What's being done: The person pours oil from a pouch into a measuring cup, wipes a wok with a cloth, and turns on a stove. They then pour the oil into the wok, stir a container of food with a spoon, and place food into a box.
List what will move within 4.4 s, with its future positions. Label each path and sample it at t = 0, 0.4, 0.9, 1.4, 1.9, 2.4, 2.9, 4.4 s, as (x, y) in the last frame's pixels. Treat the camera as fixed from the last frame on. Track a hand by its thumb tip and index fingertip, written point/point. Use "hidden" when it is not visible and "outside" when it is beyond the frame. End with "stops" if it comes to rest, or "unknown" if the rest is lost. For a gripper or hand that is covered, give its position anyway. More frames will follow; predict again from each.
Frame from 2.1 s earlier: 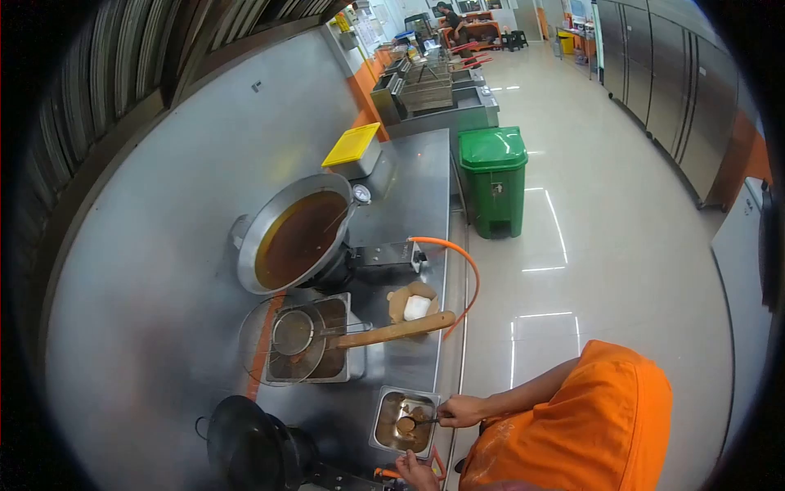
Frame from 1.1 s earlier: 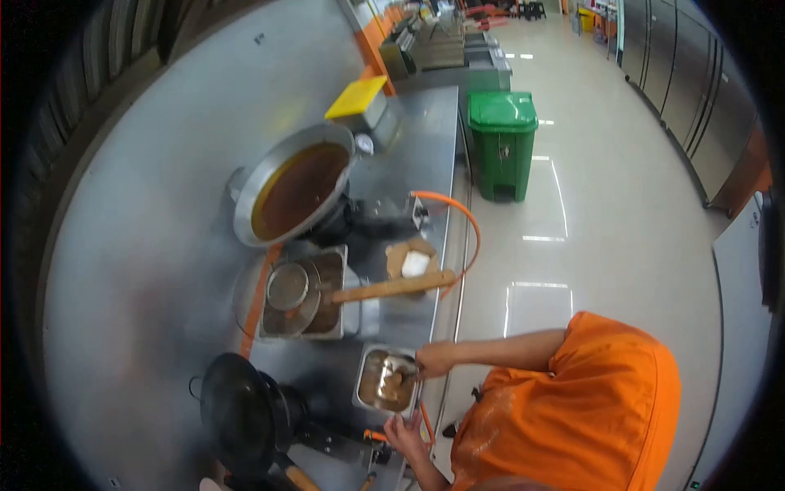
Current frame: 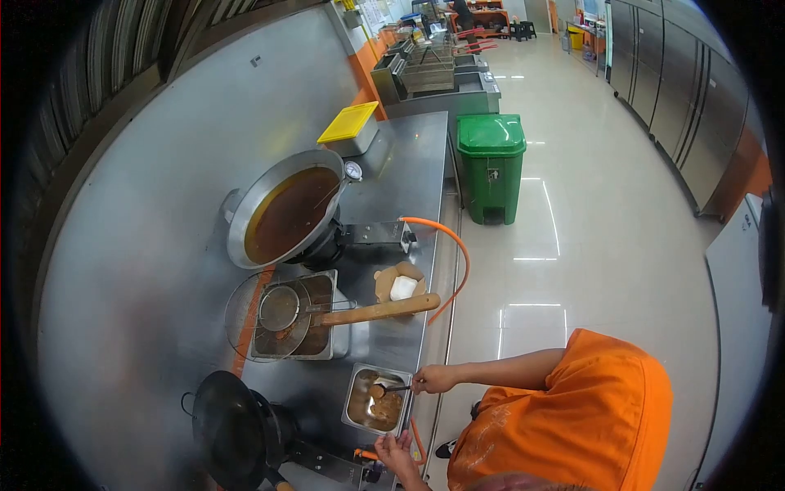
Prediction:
small black ladle: (386, 389) (385, 392) (331, 362) (334, 186) (382, 401) (395, 392) (393, 384) (393, 384)
black wok with wooden handle: (231, 431) (231, 431) (231, 431) (231, 431) (231, 431) (231, 431) (231, 431) (219, 456)
left hand: (390, 435)/(386, 435) (390, 435)/(387, 435) (390, 434)/(384, 434) (390, 436)/(384, 436) (387, 435)/(385, 433) (384, 434)/(382, 432) outside outside
right hand: (415, 388)/(415, 391) (415, 391)/(418, 392) (389, 371)/(394, 372) (425, 224)/(416, 242) (416, 401)/(422, 408) (421, 392)/(430, 396) (388, 389)/(394, 375) outside

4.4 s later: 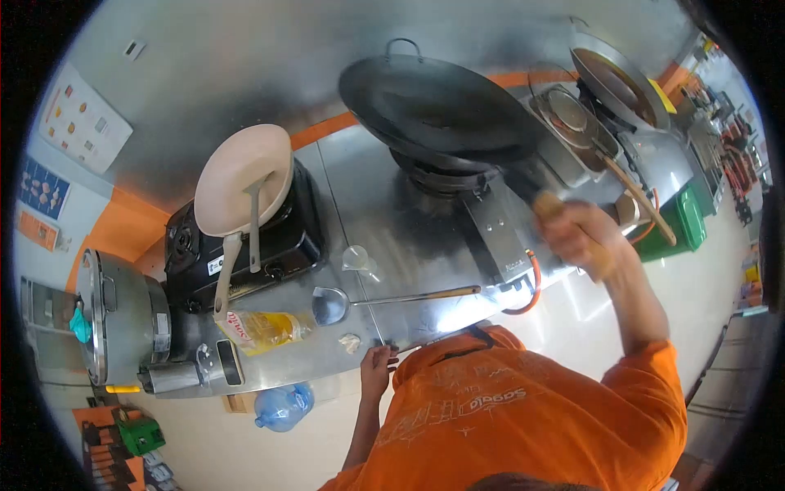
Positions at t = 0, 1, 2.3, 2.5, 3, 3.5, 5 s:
brown paper food box with rice: (630, 211) (630, 211) (627, 206) (630, 210) (652, 236) (617, 318) (390, 323)
left hand: (388, 349)/(390, 348) (404, 371)/(401, 377) (651, 223)/(633, 203) (649, 221)/(635, 194) (664, 250)/(650, 223) (620, 342)/(599, 304) (395, 343)/(363, 313)
right hand: (555, 222)/(548, 221) (523, 227)/(524, 236) (641, 207)/(639, 200) (642, 212)/(639, 199) (666, 233)/(658, 212) (642, 321)/(628, 292) (406, 332)/(386, 309)

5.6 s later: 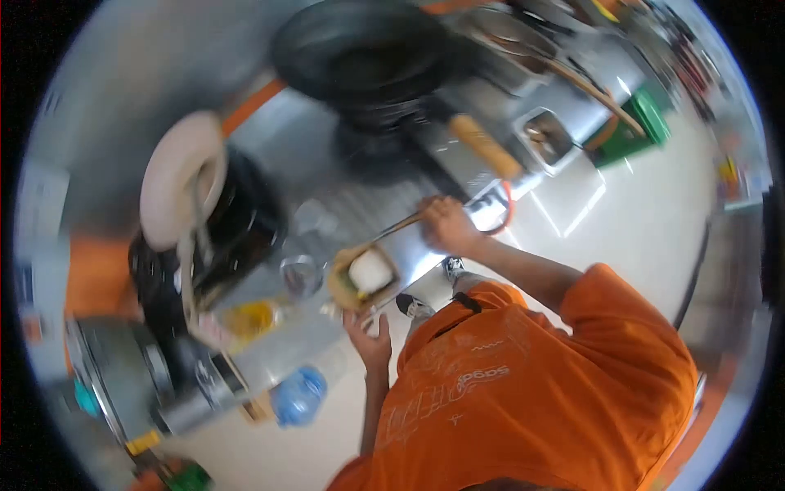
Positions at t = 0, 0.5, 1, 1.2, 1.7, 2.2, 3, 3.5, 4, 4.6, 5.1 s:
black wok with wooden handle: (364, 52) (364, 52) (381, 47) (401, 46) (400, 43) (377, 53) stops
left hand: (384, 317)/(353, 304) (456, 264)/(458, 276) (519, 110)/(521, 113) (546, 103)/(548, 105) (555, 73)/(545, 82) (529, 117)/(518, 121) (391, 392)/(395, 394) (365, 376)/(367, 376) (374, 386)/(377, 386) (368, 379)/(371, 380) (370, 379)/(373, 379)
right hand: (432, 226)/(427, 212) (592, 128)/(599, 121) (570, 150)/(571, 147) (576, 145)/(578, 144) (577, 162)/(576, 158) (501, 199)/(495, 208) (490, 203)/(484, 208) (490, 201)/(487, 209) (492, 204)/(485, 206) stops

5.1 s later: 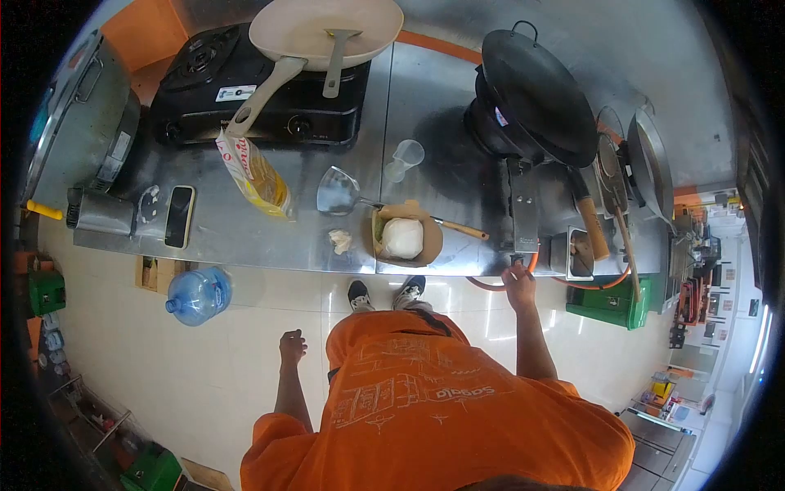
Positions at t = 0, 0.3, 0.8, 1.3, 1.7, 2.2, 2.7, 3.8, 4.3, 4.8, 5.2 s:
metal wok spatula with wooden handle: (395, 209) (395, 209) (395, 209) (395, 209) (395, 209) (395, 209) (395, 209) (391, 186) (475, 217) (465, 223) (465, 223)
left hand: (300, 330)/(300, 332) (299, 331)/(299, 333) (298, 325)/(297, 328) (299, 328)/(298, 329) (297, 324)/(296, 326) (301, 322)/(299, 323) (301, 322)/(300, 324) (313, 324)/(312, 324) (312, 336)/(310, 337) (311, 320)/(309, 322) (328, 332)/(324, 332)
right hand: (517, 263)/(516, 266) (519, 262)/(512, 261) (524, 260)/(517, 263) (524, 260)/(517, 264) (525, 260)/(517, 265) (525, 260)/(516, 264) (525, 259)/(516, 265) (478, 228)/(480, 216) (489, 291)/(493, 289) (620, 244)/(629, 246) (587, 219)/(590, 225)

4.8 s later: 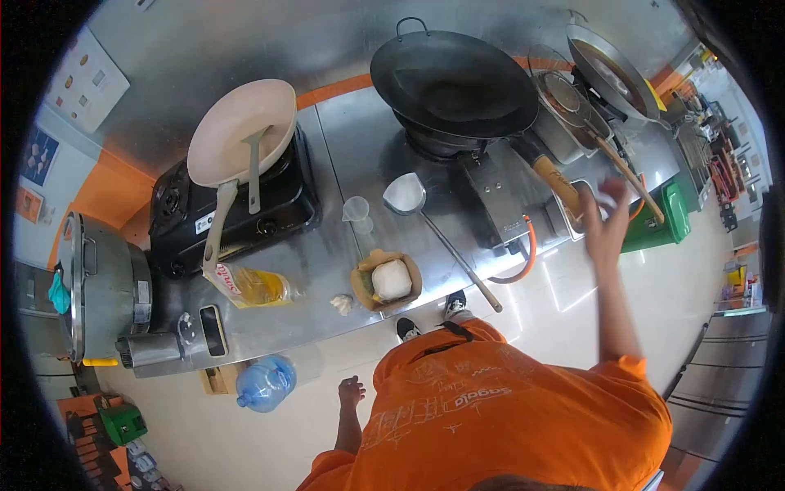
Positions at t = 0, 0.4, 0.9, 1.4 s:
left hand: (356, 374)/(356, 376) (374, 379)/(372, 381) (378, 374)/(382, 376) (381, 384)/(384, 389)
right hand: (582, 195)/(597, 189) (539, 185)/(546, 189) (587, 195)/(585, 194) (586, 211)/(580, 210)

